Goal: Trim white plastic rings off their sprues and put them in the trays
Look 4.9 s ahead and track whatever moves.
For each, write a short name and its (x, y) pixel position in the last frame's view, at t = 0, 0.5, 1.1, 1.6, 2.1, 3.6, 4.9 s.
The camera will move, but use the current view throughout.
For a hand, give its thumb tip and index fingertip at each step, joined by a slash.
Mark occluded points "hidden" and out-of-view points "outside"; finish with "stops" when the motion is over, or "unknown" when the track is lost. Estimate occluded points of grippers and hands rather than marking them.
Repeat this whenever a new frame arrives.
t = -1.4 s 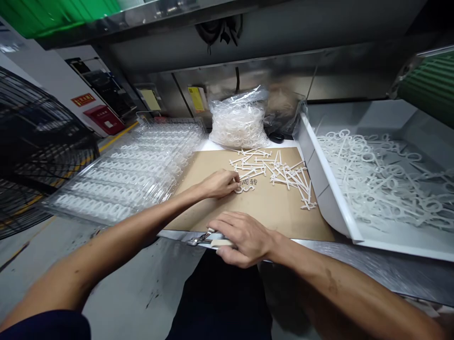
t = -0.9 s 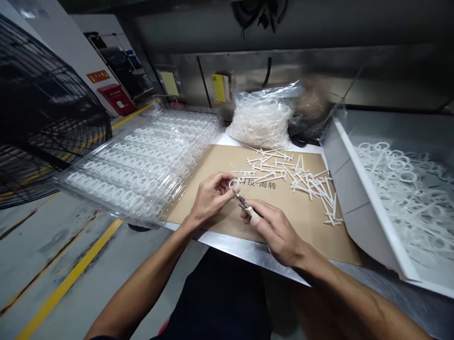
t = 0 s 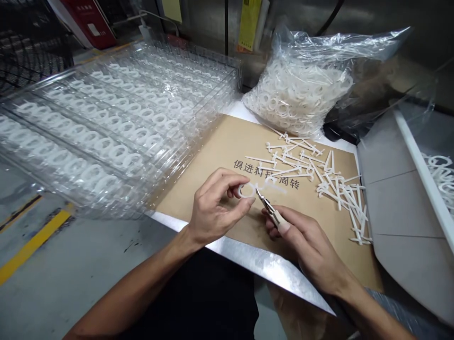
cutting pliers with cream handles: (272, 211) (273, 212) (273, 211) (272, 211) (272, 206) (285, 197) (293, 197)
white plastic ring: (247, 191) (248, 192) (248, 193) (249, 194) (248, 191) (269, 220) (269, 215)
left hand: (252, 197)/(251, 182) (253, 197)/(254, 183) (253, 199)/(256, 185) (254, 199)/(256, 185) (254, 203)/(250, 183) (273, 227)/(274, 213) (277, 229)/(271, 209)
right hand: (276, 218)/(262, 222) (275, 217)/(267, 230) (275, 216)/(269, 233) (275, 216)/(266, 231) (276, 212)/(271, 231) (274, 210)/(269, 210) (279, 215)/(274, 210)

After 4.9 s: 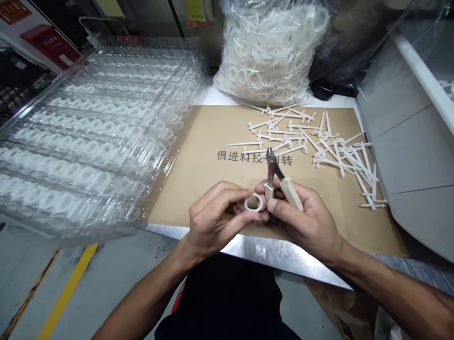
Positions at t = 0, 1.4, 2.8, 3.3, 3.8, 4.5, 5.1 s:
cutting pliers with cream handles: (277, 177) (277, 175) hidden (238, 226) (239, 236) (253, 210) (251, 208)
white plastic ring: hidden hidden hidden (337, 86) (224, 188) (209, 188) (214, 192)
white plastic ring with sprue: hidden hidden hidden (411, 57) (250, 178) (243, 163) (247, 167)
left hand: (265, 215)/(254, 195) (91, 86)/(104, 82) outside (341, 98)/(312, 113) (224, 187)/(220, 181) (217, 196)/(210, 180) (223, 200)/(214, 182)

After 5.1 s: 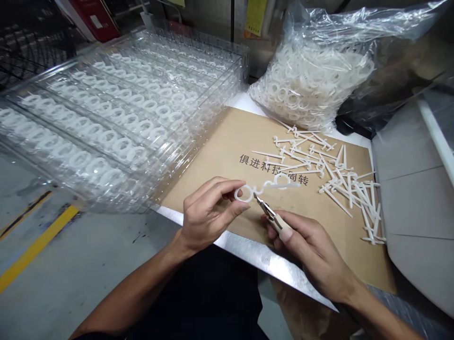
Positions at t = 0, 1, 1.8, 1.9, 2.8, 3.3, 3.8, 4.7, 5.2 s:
white plastic ring: (244, 194) (247, 195) (248, 196) (248, 197) (239, 194) (239, 195) (239, 195) (208, 217) hidden
left hand: (250, 203)/(247, 185) (253, 206)/(250, 187) (253, 207)/(251, 189) (254, 207)/(252, 189) (249, 207)/(239, 186) (252, 207)/(238, 189) (249, 207)/(239, 187) (214, 224)/(214, 196) (138, 52)/(140, 49)

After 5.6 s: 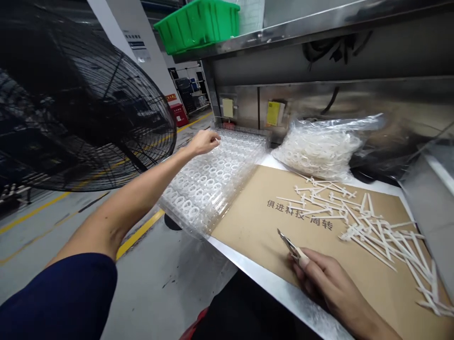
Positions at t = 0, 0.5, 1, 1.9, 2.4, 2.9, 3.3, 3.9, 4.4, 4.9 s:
cutting pliers with cream handles: (294, 249) (278, 270) (274, 275) (279, 279) (280, 278) (299, 248) stops
white plastic ring with sprue: hidden hidden (314, 222) (285, 223) (271, 224) (273, 221) (273, 224) (274, 227) stops
left hand: (218, 144)/(221, 142) (344, 233)/(344, 226) (316, 220)/(312, 218) (300, 220)/(295, 223) (272, 228)/(273, 222) (272, 225)/(273, 217) (273, 228)/(273, 219) (275, 230)/(275, 220) (276, 231)/(277, 222) (277, 232)/(278, 223)
right hand: (296, 252)/(297, 276) (285, 288)/(283, 272) (284, 293)/(284, 277) (290, 294)/(284, 276) (293, 294)/(284, 276) (302, 255)/(299, 268) (300, 252)/(303, 272) (301, 254)/(298, 266) stops

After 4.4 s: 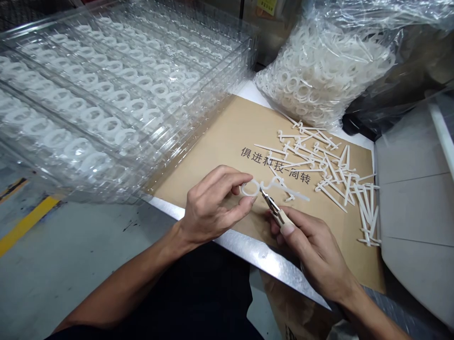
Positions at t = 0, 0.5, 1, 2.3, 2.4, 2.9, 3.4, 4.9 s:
cutting pliers with cream handles: (277, 211) (277, 210) (278, 210) (277, 204) (277, 204) (278, 206) (305, 186) (298, 185)
left hand: (251, 192)/(255, 181) (251, 194)/(257, 182) (252, 195)/(256, 184) (255, 193)/(250, 178) (256, 194)/(250, 179) (258, 194)/(249, 179) (258, 197)/(249, 181) (163, 20)/(170, 21)
right hand: (280, 219)/(273, 233) (280, 218)/(273, 231) (279, 219)/(272, 232) (281, 212)/(279, 231) (281, 212)/(279, 231) (280, 214)/(273, 226) (314, 194)/(289, 194) (312, 193)/(280, 187)

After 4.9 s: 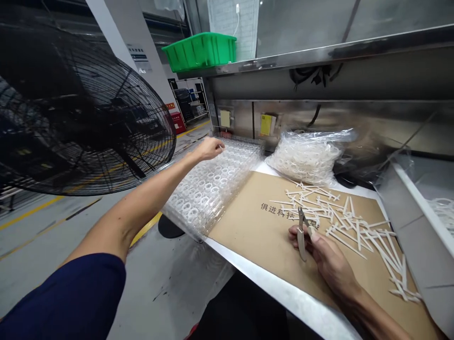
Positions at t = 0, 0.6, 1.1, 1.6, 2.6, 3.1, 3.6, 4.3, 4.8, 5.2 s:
cutting pliers with cream handles: (304, 228) (308, 223) hidden hidden (279, 253) (279, 248) (289, 246) stops
white plastic sprue with two rings: hidden hidden hidden hidden (271, 222) (269, 225) (277, 220) (281, 224) stops
left hand: (224, 152)/(226, 150) (395, 192)/(394, 187) outside outside (268, 220)/(264, 209) (259, 226)/(262, 221) (267, 229)/(267, 220) (269, 233)/(271, 222) stops
right hand: (312, 232)/(293, 231) (305, 235)/(302, 229) (296, 244)/(300, 245) (298, 249)/(304, 256) (287, 266)/(283, 252) (288, 263)/(281, 245) (292, 252)/(288, 264) stops

